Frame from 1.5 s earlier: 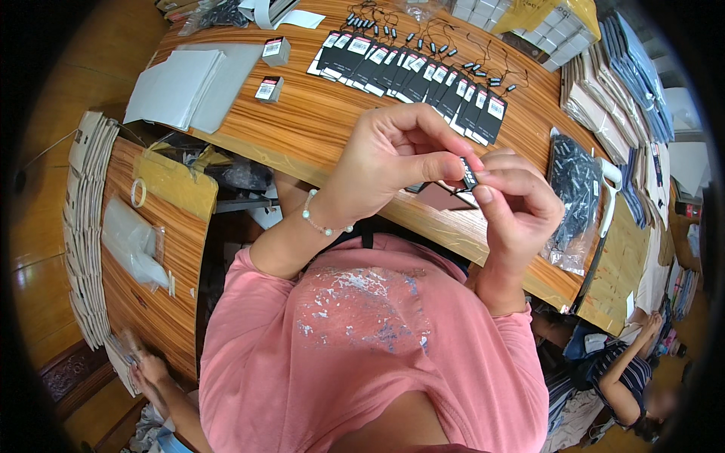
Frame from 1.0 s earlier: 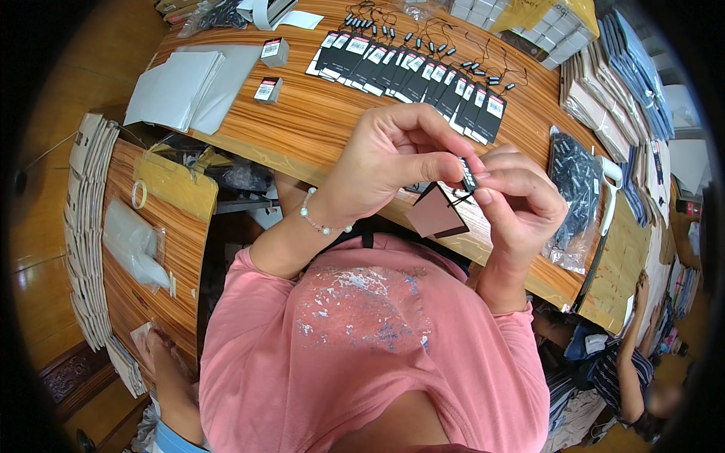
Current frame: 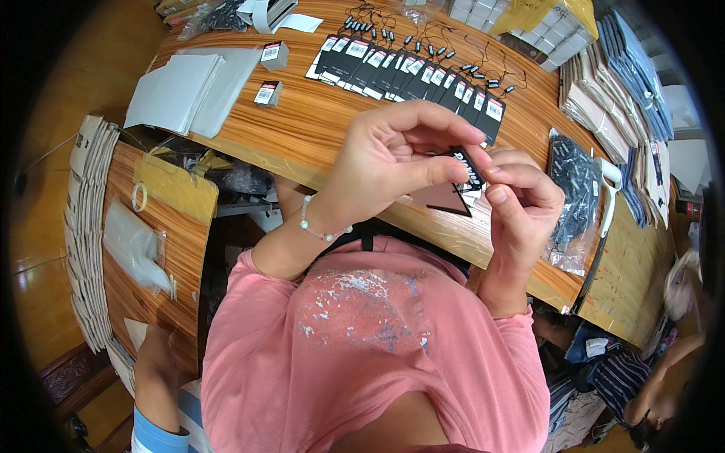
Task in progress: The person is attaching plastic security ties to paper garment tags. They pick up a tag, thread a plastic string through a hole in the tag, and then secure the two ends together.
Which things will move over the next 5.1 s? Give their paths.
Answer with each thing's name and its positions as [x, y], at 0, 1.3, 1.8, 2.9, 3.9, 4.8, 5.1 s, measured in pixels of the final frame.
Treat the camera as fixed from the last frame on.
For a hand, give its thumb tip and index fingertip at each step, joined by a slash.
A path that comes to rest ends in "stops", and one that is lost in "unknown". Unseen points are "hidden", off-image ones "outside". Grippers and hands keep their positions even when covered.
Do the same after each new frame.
bundle of garment tags with black tie: [444, 197] [427, 209] [431, 225] [429, 216] [421, 195] [434, 205] [439, 194]
left hand: [466, 173]/[469, 142] [427, 189]/[415, 182] [425, 209]/[413, 201] [427, 175]/[435, 153] [433, 174]/[438, 155] [444, 188]/[439, 165] [443, 179]/[445, 157]
right hand: [484, 190]/[491, 176] [449, 204]/[453, 190] [445, 221]/[448, 207] [466, 200]/[471, 188] [450, 191]/[458, 178] [455, 193]/[461, 186] [467, 191]/[466, 180]

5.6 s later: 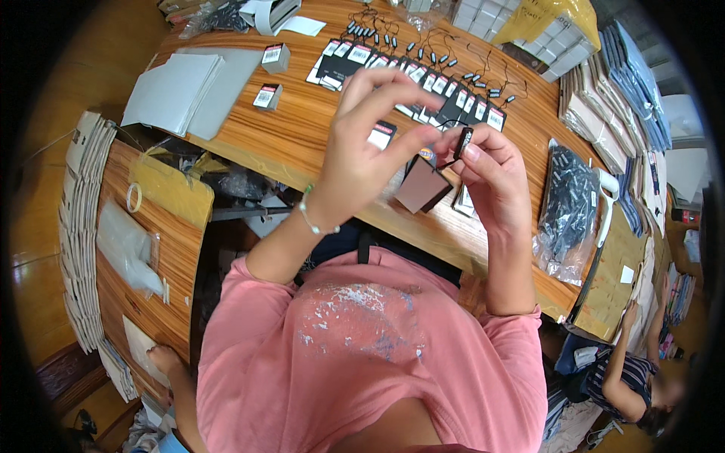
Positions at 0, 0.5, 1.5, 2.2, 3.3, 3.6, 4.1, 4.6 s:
bundle of garment tags with black tie: [424, 186] [408, 193] [419, 168] [409, 165] [369, 145] [371, 106] [355, 61] [370, 67]
left hand: [429, 130]/[427, 101] [445, 152]/[445, 140] [424, 156]/[430, 141] [431, 157]/[436, 117] [377, 134]/[383, 128] [402, 120]/[402, 85] [368, 45]/[373, 31] [375, 59]/[381, 48]
right hand: [468, 147]/[463, 147] [475, 130]/[465, 131] [458, 146]/[461, 150] [463, 115]/[462, 116] [434, 69]/[429, 60] [432, 63]/[436, 57] [424, 1]/outside [426, 6]/[426, 2]

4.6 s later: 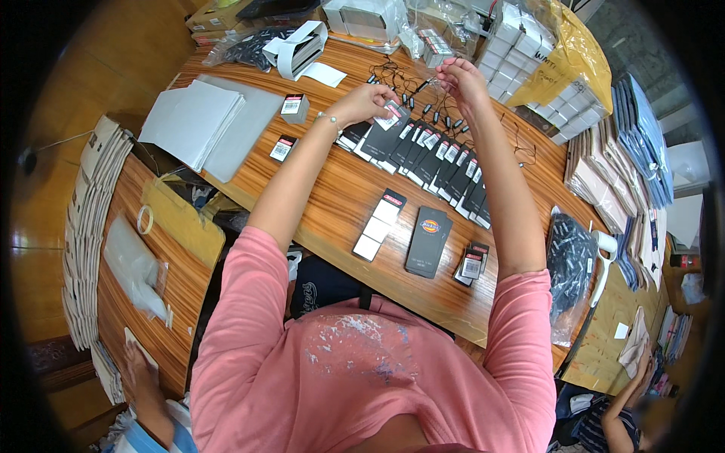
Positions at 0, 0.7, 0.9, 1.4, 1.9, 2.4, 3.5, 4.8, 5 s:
black Dickies logo tag: [428, 241] [428, 241] [428, 241] [428, 241] [428, 241] [424, 239] [414, 278] [438, 269] [440, 273]
left hand: [391, 120]/[397, 107] [388, 117]/[391, 103] [379, 109]/[377, 96] [359, 146]/[347, 122] [427, 234]/[428, 210] [429, 241]/[430, 203] [424, 268]/[430, 251] [453, 260]/[460, 243] [453, 262]/[457, 248]
right hand: [445, 65]/[446, 62] [434, 90]/[437, 84] [422, 103]/[428, 91] [387, 132]/[394, 105] [491, 205]/[487, 200] [482, 279]/[475, 277] [469, 273]/[483, 253] [472, 269]/[482, 253] [479, 267]/[486, 255]

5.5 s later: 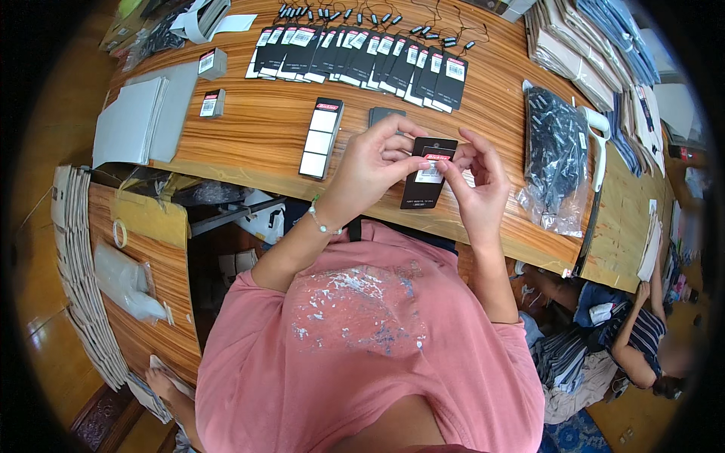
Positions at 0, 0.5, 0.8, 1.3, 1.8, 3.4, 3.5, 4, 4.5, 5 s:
black Dickies logo tag: [427, 177] [432, 191] [418, 186] [414, 194] [407, 192] [445, 233] [444, 233] [432, 176] [437, 141] [447, 134]
small barcode tag: [432, 168] [437, 179] [418, 176] [415, 183] [408, 182] [450, 231] [449, 231] [441, 169] [441, 138] [449, 134]
black string security tie: hidden hidden hidden [548, 223] [579, 221] [522, 178] [521, 178] [523, 178] [443, 185] [442, 165]
left hand: [426, 162]/[421, 136] [432, 174]/[429, 152] [409, 166]/[405, 149] [409, 170]/[405, 154] [399, 171]/[396, 153] [452, 215]/[464, 195] [450, 215]/[462, 195] [437, 162]/[439, 144] [426, 141]/[424, 114] [435, 146]/[439, 120]
right hand: [444, 163]/[455, 138] [444, 176]/[460, 154] [527, 197]/[528, 190] [546, 225]/[549, 227] [615, 212]/[613, 205] [623, 168]/[617, 143] [625, 165]/[618, 142] [618, 193]/[629, 167] [465, 159]/[474, 155] [459, 148]/[469, 145]

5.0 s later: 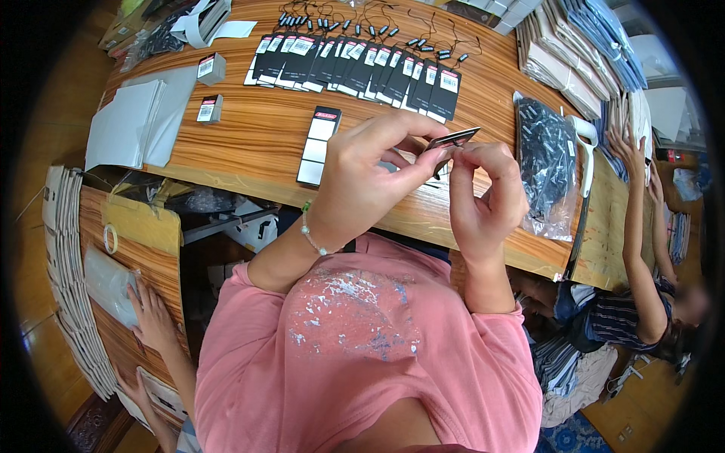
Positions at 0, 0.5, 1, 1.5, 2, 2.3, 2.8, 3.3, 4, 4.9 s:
black Dickies logo tag: [447, 142] [453, 144] [456, 140] [453, 140] [450, 146] [451, 155] [452, 155] [435, 168] [425, 180] [386, 181]
black string security tie: [442, 171] [452, 170] [456, 171] hidden hidden hidden hidden [449, 161] [454, 161] [409, 191]
left hand: [436, 153]/[441, 128] [438, 156]/[448, 135] [439, 159]/[454, 141] [438, 176]/[454, 162] [437, 185]/[449, 173] [437, 194]/[447, 182] [426, 178]/[440, 168] [422, 172]/[434, 159] [409, 175]/[415, 161] [313, 124]/[307, 101]
right hand: [457, 156]/[468, 152] [463, 151]/[476, 148] [466, 153]/[483, 151] [475, 159]/[494, 158] [474, 166]/[492, 165] [466, 176]/[482, 182] [461, 172]/[484, 139] [453, 175]/[449, 163] [507, 134]/[496, 124] [448, 156]/[457, 133]

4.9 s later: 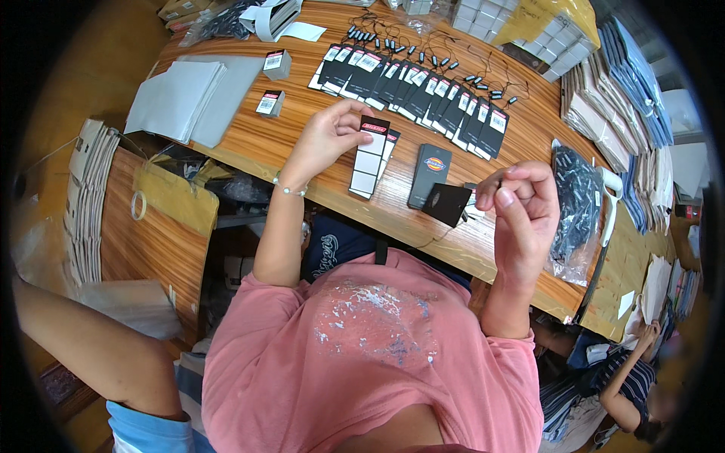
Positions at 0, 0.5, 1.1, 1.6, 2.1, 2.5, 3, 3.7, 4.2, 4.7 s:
black Dickies logo tag: [446, 204] [439, 208] [449, 206] [462, 209] [462, 214] [453, 212] [464, 187] [443, 215] [454, 220] [478, 200]
black string security tie: [464, 216] [457, 217] [475, 195] [488, 177] [496, 176] [490, 182] [501, 176] [499, 173] [507, 181] [514, 189]
long black tag with white labels: [369, 155] [371, 152] [437, 180] [479, 182] [484, 180] [437, 124] [476, 171] [463, 173] [487, 246] [487, 197]
left hand: [374, 139]/[371, 116] [374, 128]/[372, 107] [442, 184]/[443, 166] [461, 189]/[472, 179] [466, 190]/[480, 180] [462, 185]/[482, 181] [466, 170]/[474, 167] [468, 175]/[471, 169] [487, 202]/[499, 171] [494, 205]/[500, 177]
right hand: [501, 192]/[512, 173] [484, 202]/[493, 182] [469, 187]/[488, 163] [491, 186]/[514, 160] [501, 187]/[517, 156] [504, 178]/[496, 170] [558, 152]/[547, 145] [562, 152]/[552, 147] [570, 205]/[564, 188] [576, 179]/[578, 169]

